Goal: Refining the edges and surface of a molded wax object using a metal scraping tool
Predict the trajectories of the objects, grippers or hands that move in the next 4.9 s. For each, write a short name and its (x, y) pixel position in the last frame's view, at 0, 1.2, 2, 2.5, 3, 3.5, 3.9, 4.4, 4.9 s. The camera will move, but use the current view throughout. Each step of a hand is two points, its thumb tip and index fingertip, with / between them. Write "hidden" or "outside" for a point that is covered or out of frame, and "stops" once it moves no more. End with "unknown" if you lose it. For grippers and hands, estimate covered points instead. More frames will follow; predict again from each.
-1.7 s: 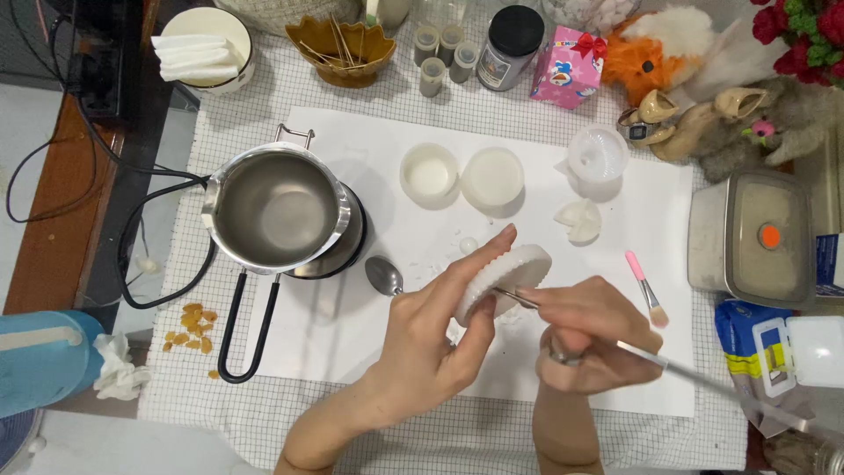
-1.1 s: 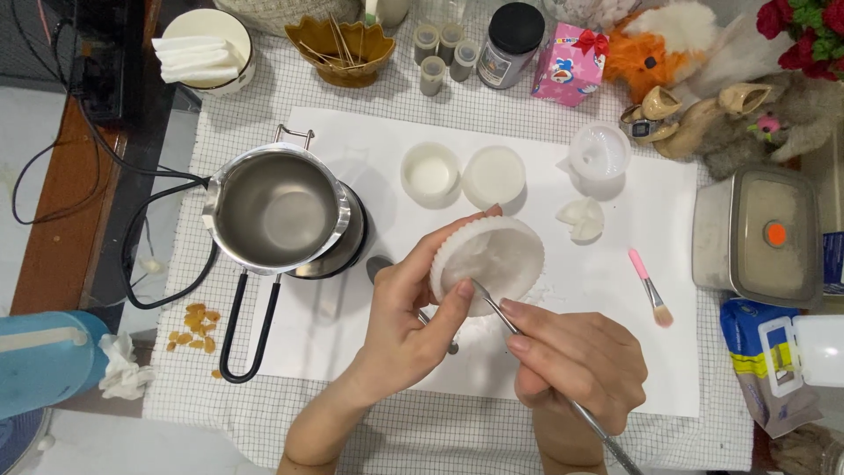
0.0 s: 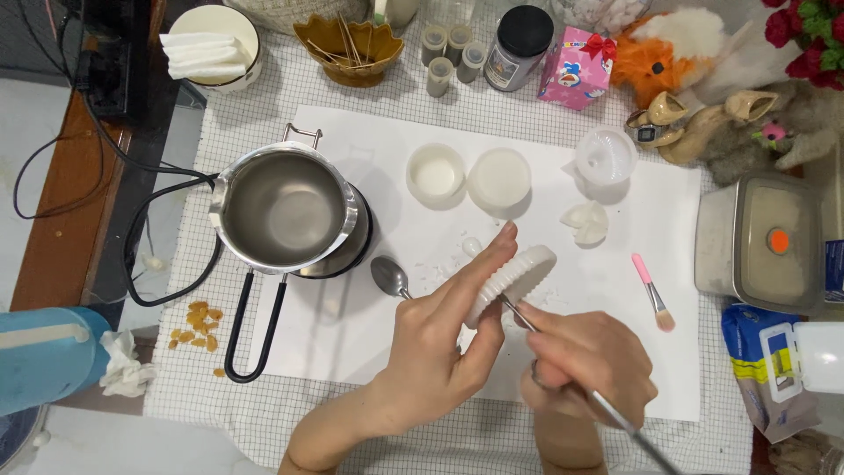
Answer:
round white wax piece with ridged edge: (510, 282) (505, 275) (527, 284) (502, 270) (503, 272) (508, 268) (527, 279) (511, 271) (510, 274)
long metal scraping tool: (587, 392) (551, 388) (664, 352) (547, 376) (535, 389) (551, 384) (637, 350) (547, 385) (544, 385)
left hand: (485, 306)/(508, 246) (481, 293)/(489, 239) (502, 301)/(523, 247) (474, 281)/(487, 232) (473, 290)/(479, 240) (480, 290)/(485, 239) (501, 290)/(516, 240) (481, 282)/(492, 236) (479, 290)/(491, 243)
right hand: (565, 367)/(540, 337) (528, 385)/(529, 353) (603, 329)/(570, 315) (518, 373)/(516, 342) (519, 377)/(513, 352) (525, 359)/(521, 337) (590, 325)/(561, 298) (522, 373)/(520, 345) (524, 374)/(520, 351)

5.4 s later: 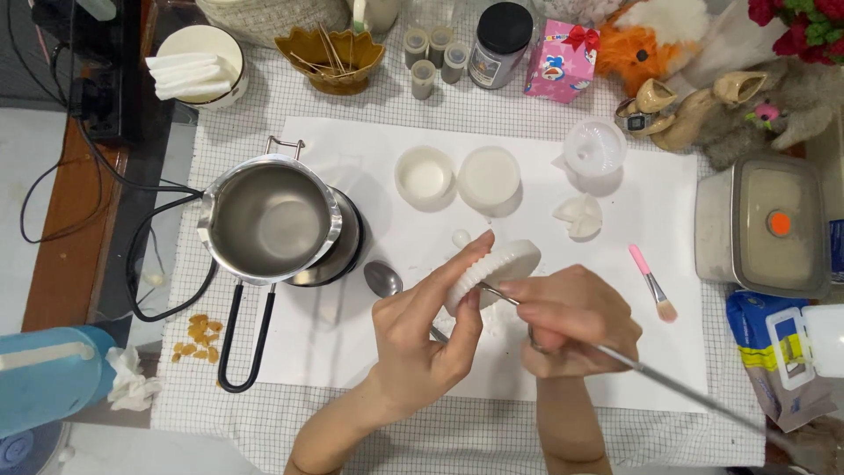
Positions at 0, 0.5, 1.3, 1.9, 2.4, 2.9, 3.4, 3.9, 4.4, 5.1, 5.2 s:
round white wax piece with ridged edge: (494, 272) (494, 263) (480, 266) (501, 274) (497, 262) (485, 260) (479, 268) (475, 273) (493, 281) (474, 275) (472, 277)
long metal scraping tool: (620, 358) (603, 370) (527, 378) (622, 349) (551, 360) (549, 377) (542, 370) (534, 380) (639, 343) (541, 379) (536, 382)
left hand: (464, 290)/(480, 250) (467, 270)/(475, 231) (450, 281)/(459, 232) (471, 291)/(483, 248) (468, 265)/(481, 229) (450, 263)/(464, 228) (462, 282)/(466, 218) (465, 288)/(462, 236) (476, 296)/(485, 247) (462, 287)/(458, 243) (459, 288)/(457, 237)
right hand: (544, 331)/(526, 311) (554, 353)/(540, 326) (496, 360)/(489, 334) (549, 319)/(535, 301) (514, 321)/(502, 301) (530, 371)/(529, 346) (518, 371)/(516, 335) (506, 369)/(505, 338) (556, 313)/(536, 295) (514, 370)/(508, 340) (511, 375)/(506, 345)

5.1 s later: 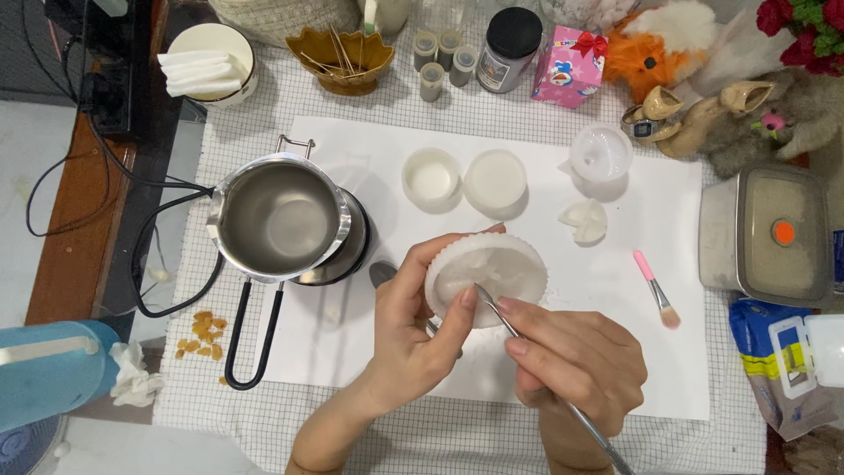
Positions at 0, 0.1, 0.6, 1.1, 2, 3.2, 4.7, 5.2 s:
long metal scraping tool: (554, 384) (548, 387) (542, 391) (539, 393) (573, 382) (545, 390) (558, 381) (544, 387)
left hand: (474, 290)/(471, 245) (472, 291)/(470, 240) (468, 296)/(471, 245) (468, 296)/(466, 248) (472, 279)/(474, 227) (471, 294)/(473, 247) (475, 285)/(479, 233) (471, 293)/(481, 241)
right hand: (527, 375)/(520, 344) (524, 379)/(517, 349) (517, 390)/(519, 361) (516, 373)/(512, 353) (530, 355)/(523, 330) (522, 383)/(518, 357) (525, 362)/(516, 336) (517, 377)/(515, 349)

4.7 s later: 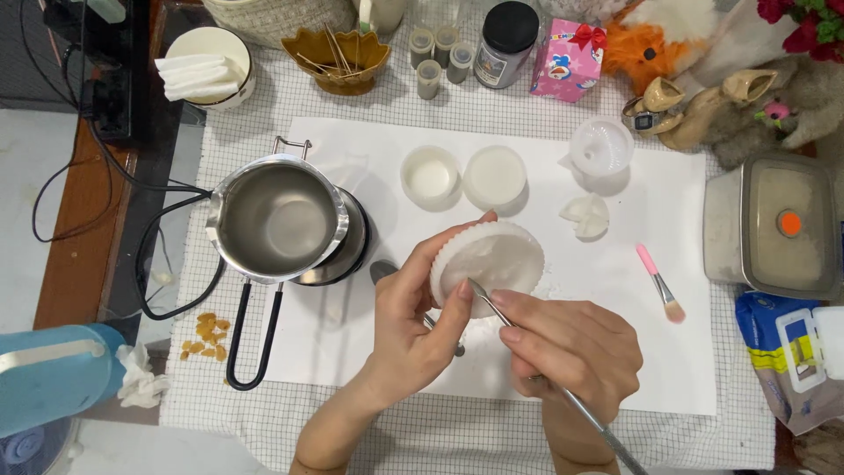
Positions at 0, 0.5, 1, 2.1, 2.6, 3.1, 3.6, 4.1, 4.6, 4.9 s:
round white wax piece with ridged edge: (488, 268) (489, 275) (490, 269) (492, 269) (497, 266) (515, 268) (499, 261) (494, 261) (500, 258) (509, 261)
long metal scraping tool: (554, 379) (540, 385) (540, 390) (539, 379) (534, 383) (626, 332) (551, 364) (531, 375) (530, 383) (601, 369)
left hand: (470, 283)/(473, 230) (466, 291)/(475, 238) (463, 295)/(466, 243) (466, 283)/(475, 232) (469, 288)/(472, 234) (490, 277)/(498, 232) (471, 271)/(480, 228) (465, 277)/(474, 228) (465, 282)/(470, 234) (478, 286)/(487, 241)
right hand: (520, 360)/(512, 333) (513, 375)/(511, 347) (505, 355)/(508, 341) (510, 361)/(505, 336) (504, 352)/(505, 337) (563, 300)/(543, 287) (517, 336)/(511, 314) (503, 358)/(503, 333) (505, 343)/(500, 331) (542, 326)/(531, 315)

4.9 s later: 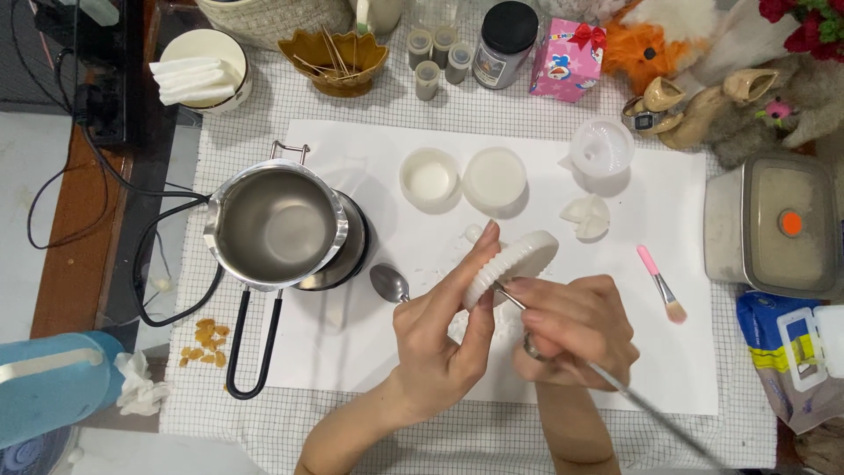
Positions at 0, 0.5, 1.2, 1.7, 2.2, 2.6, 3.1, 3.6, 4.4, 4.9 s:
round white wax piece with ridged edge: (512, 267) (497, 259) (495, 270) (493, 272) (508, 283) (508, 283) (510, 272) (480, 275) (458, 290) (453, 271)
long metal scraping tool: (607, 376) (567, 374) (550, 373) (547, 374) (566, 384) (555, 388) (664, 354) (655, 361) (659, 367) (563, 381)
left hand: (480, 292)/(489, 247) (467, 265)/(473, 236) (464, 279)/(472, 239) (461, 281)/(471, 239) (473, 298)/(484, 258) (471, 299)/(484, 256) (479, 272)/(494, 246) (463, 266)/(480, 224) (470, 270)/(468, 258) (446, 254)/(453, 232)
right hand: (547, 333)/(535, 321) (517, 334)/(508, 313) (517, 349)/(511, 325) (517, 349)/(509, 325) (536, 366)/(528, 342) (523, 367)/(520, 341) (615, 319)/(586, 321) (610, 324)/(602, 316) (616, 355)/(606, 320) (542, 376)/(536, 355)

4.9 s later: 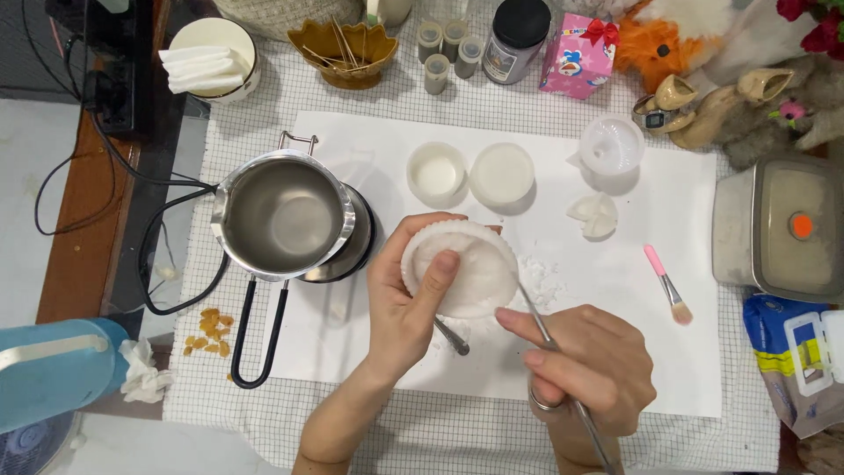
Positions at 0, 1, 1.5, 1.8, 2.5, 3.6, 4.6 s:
round white wax piece with ridged edge: (460, 269) (448, 285) (437, 279) (445, 280) (449, 218) (435, 291) hidden
long metal scraping tool: (570, 383) (571, 295) (558, 276) (566, 290) (551, 263) hidden (572, 417)
left hand: (453, 251)/(461, 230) (444, 262)/(450, 219) (433, 259)/(430, 208) (431, 254)/(424, 199) (451, 267)/(391, 180) (463, 309)/(417, 246) (378, 374)/(453, 294)
right hand: (549, 378)/(543, 356) (540, 237)/(510, 254) (544, 216)/(533, 253) (543, 242)/(541, 271) (536, 232)/(521, 175) (488, 348)/(500, 306) (439, 465)/(508, 339)

